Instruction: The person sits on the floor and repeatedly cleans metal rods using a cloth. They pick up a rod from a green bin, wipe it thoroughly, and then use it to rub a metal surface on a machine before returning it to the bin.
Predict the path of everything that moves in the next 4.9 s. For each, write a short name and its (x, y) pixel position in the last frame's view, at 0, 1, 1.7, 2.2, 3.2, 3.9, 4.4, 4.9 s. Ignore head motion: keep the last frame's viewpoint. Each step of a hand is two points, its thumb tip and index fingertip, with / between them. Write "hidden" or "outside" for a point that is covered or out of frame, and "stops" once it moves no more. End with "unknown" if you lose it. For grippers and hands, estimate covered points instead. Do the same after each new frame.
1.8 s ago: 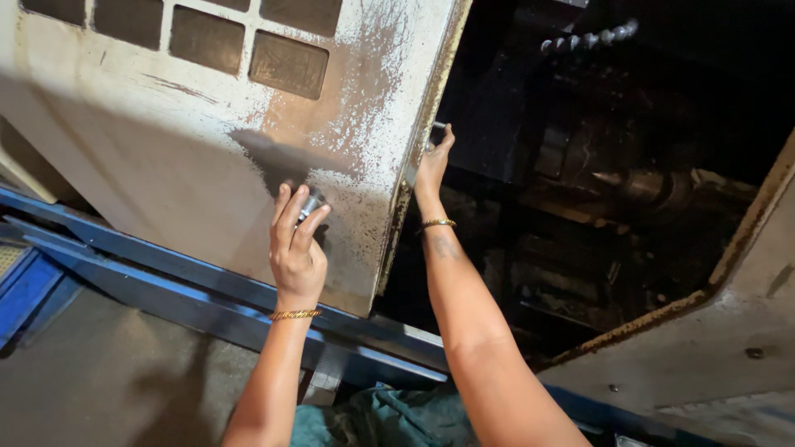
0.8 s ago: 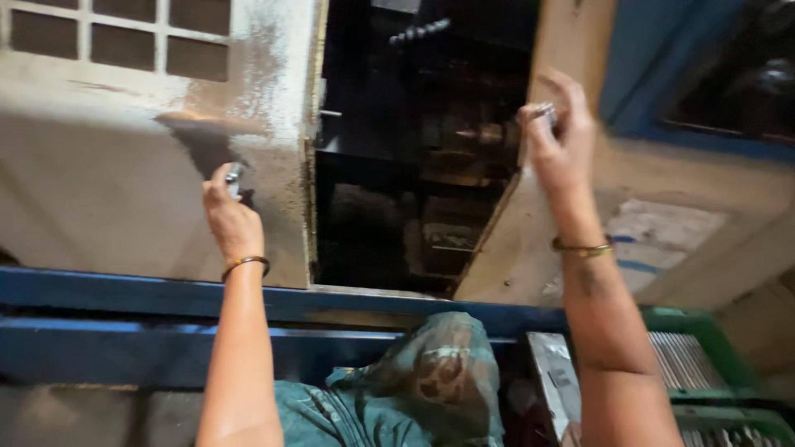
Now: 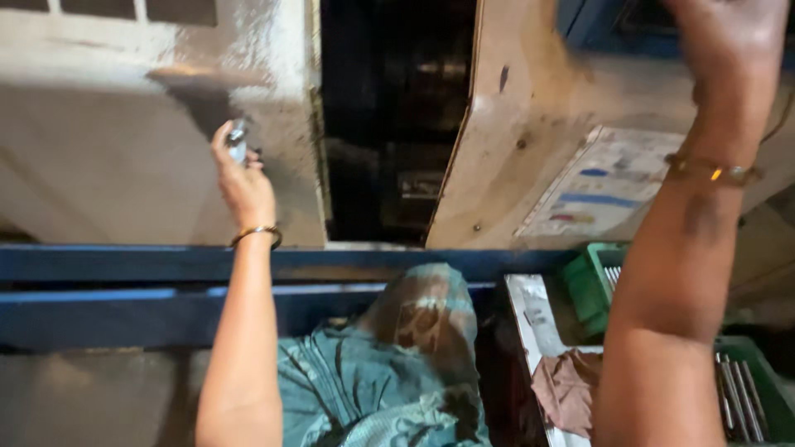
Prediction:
beige sliding machine door with window grid: (124, 99) (192, 130) (278, 172) stops
shiny metal rod: hidden hidden (277, 317) (349, 309) (481, 294) (598, 302) (598, 303) hidden
left hand: (246, 168)/(230, 123) (340, 256)/(313, 220) (273, 325)/(262, 306) (295, 311)/(288, 307) (460, 325)/(464, 283) (572, 352)/(604, 341) (569, 351)/(600, 342) (516, 371)/(540, 356)
right hand: (651, 30)/(676, 2) (517, 375)/(546, 374) (290, 324)/(283, 314) (305, 322)/(301, 317) (484, 297)/(476, 282) (589, 292)/(600, 290) (590, 296)/(593, 295) (573, 348)/(592, 319)

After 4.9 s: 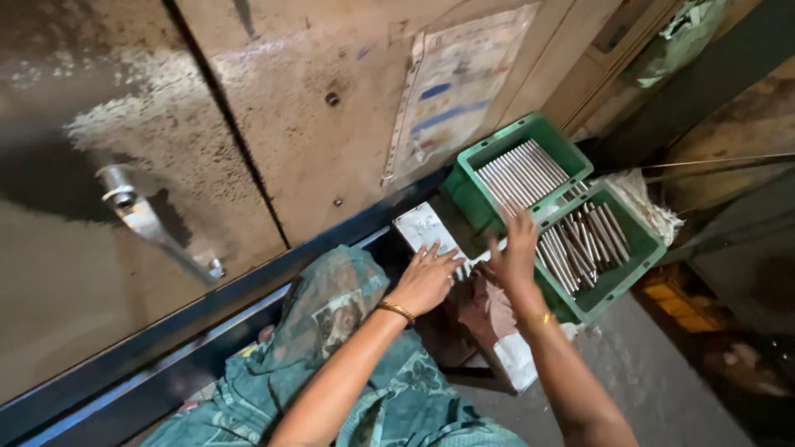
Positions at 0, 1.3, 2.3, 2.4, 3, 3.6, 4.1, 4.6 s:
pinkish-brown cloth: (486, 309) (218, 344) (188, 425) (162, 426) (199, 376) (157, 411) (232, 358) (193, 390)
left hand: (449, 283)/(464, 258) (142, 418)/(133, 393) (137, 407)/(124, 380) (152, 398)/(136, 372) (192, 357)/(203, 334) (150, 378)/(164, 360) (220, 358)/(210, 341) (152, 385)/(159, 359)
right hand: (488, 238)/(496, 206) (216, 309)/(194, 298) (192, 418)/(172, 403) (187, 446)/(160, 401) (164, 428)/(150, 365) (175, 431)/(150, 367) (190, 339)/(182, 314) (180, 402)/(153, 373)

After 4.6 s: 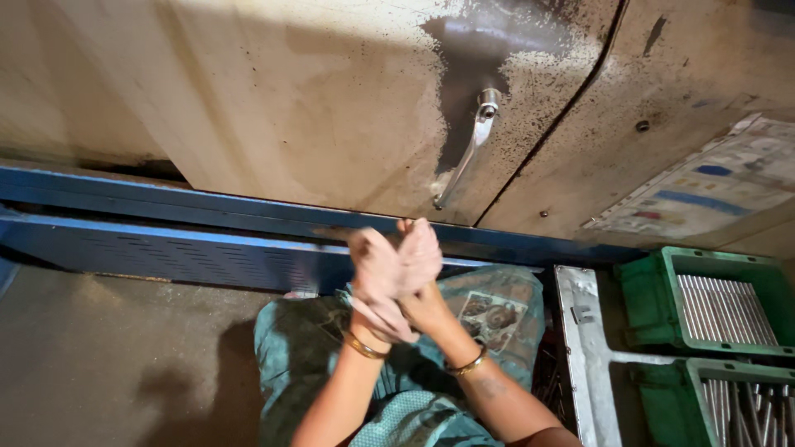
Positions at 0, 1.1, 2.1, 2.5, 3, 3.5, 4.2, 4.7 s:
pinkish-brown cloth: (393, 276) (398, 266) (395, 289) (418, 296) (376, 275) (599, 291) (710, 410) (716, 417)
left hand: (375, 254)/(385, 241) (371, 236)/(396, 236) (401, 249)/(404, 219) (415, 245)/(418, 221) (377, 247)/(364, 220) (497, 295)/(485, 238) (616, 377)/(624, 369) (628, 389)/(634, 385)
right hand: (387, 276)/(391, 244) (386, 291)/(393, 254) (532, 270)/(450, 216) (494, 258)/(432, 219) (474, 270)/(454, 241) (555, 286)/(539, 272) (630, 397)/(640, 378) (762, 427)/(784, 438)

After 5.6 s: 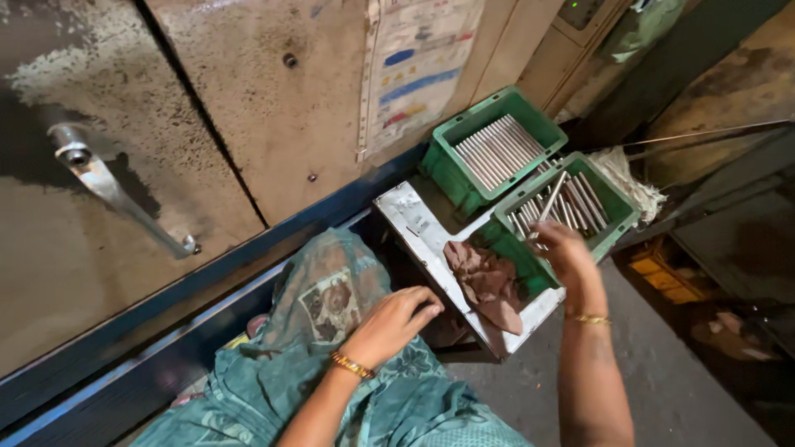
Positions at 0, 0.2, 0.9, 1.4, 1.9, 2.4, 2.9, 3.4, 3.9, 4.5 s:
pinkish-brown cloth: (486, 284) (486, 284) (468, 268) (361, 275) (425, 209) (356, 278) (340, 309) (443, 276) (423, 256) (423, 256)
shiny metal rod: (549, 204) (466, 231) (410, 252) (385, 264) (365, 260) (326, 281) (312, 276) (298, 270) (279, 280) (261, 275)
left hand: (439, 308)/(434, 305) (433, 294)/(429, 288) (391, 280)/(400, 297) (378, 283)/(377, 284) (337, 286)/(342, 302) (323, 284)/(316, 277) (318, 277)/(317, 271) (236, 283)/(243, 279) (234, 317)/(248, 302) (211, 323)/(221, 318)
right hand: (537, 224)/(529, 225) (461, 256)/(451, 252) (463, 289)/(473, 256) (402, 284)/(387, 266) (422, 221)/(414, 203) (369, 248)/(366, 251) (346, 280)/(357, 267) (432, 249)/(445, 221) (330, 225)/(315, 231) (266, 236)/(252, 283)

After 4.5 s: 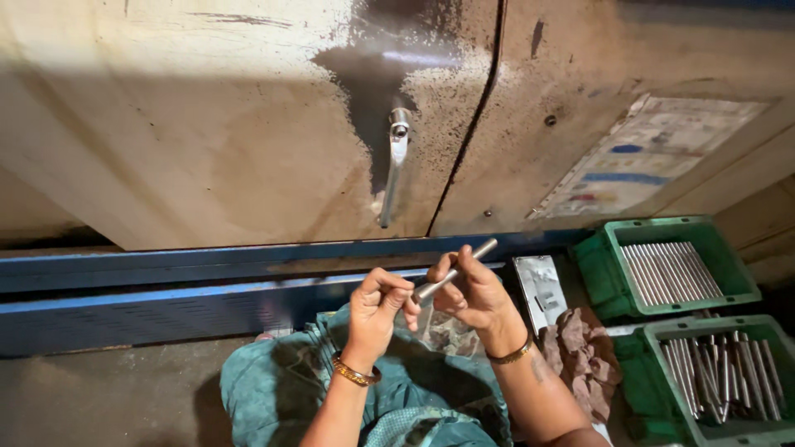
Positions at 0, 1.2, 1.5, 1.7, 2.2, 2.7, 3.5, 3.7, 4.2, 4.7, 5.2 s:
shiny metal rod: (452, 272) (525, 74) (507, 67) (505, 67) (506, 68) (507, 71) stops
left hand: (402, 288)/(406, 288) (428, 145)/(440, 87) (407, 133)/(438, 84) (409, 135)/(441, 86) (405, 142)/(441, 98) (411, 141)/(443, 98) (410, 148)/(444, 107) (411, 148)/(445, 111) (410, 150)/(449, 119) stops
right hand: (469, 245)/(444, 274) (484, 65)/(515, 16) (476, 46)/(505, 6) (478, 46)/(507, 12) (480, 46)/(505, 13) (487, 48)/(507, 15) stops

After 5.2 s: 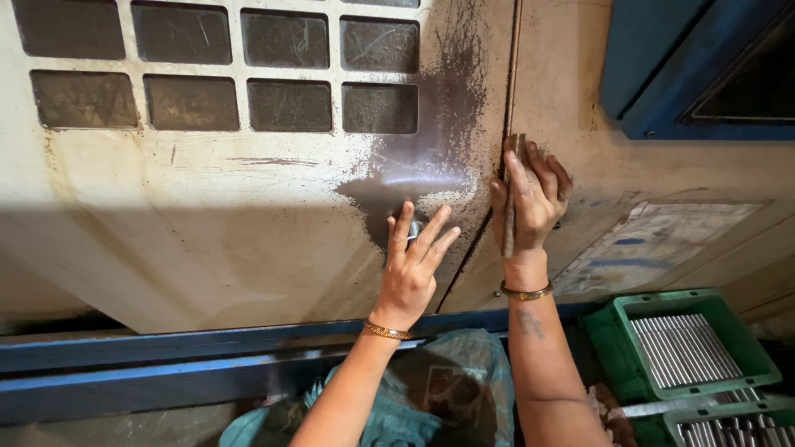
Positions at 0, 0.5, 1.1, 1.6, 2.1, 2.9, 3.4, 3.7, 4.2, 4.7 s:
shiny metal rod: (511, 196) (511, 195) (512, 195) (511, 192) (517, 189) (515, 189) (513, 198) (534, 220) (533, 238) (521, 232)
right hand: (493, 172)/(508, 149) (494, 171)/(509, 148) (497, 171)/(510, 149) (495, 170)/(511, 150) (498, 168)/(510, 144) (497, 168)/(510, 145) (506, 166)/(523, 138) (542, 205)/(533, 161) (560, 231)/(492, 224) (555, 220)/(486, 226)

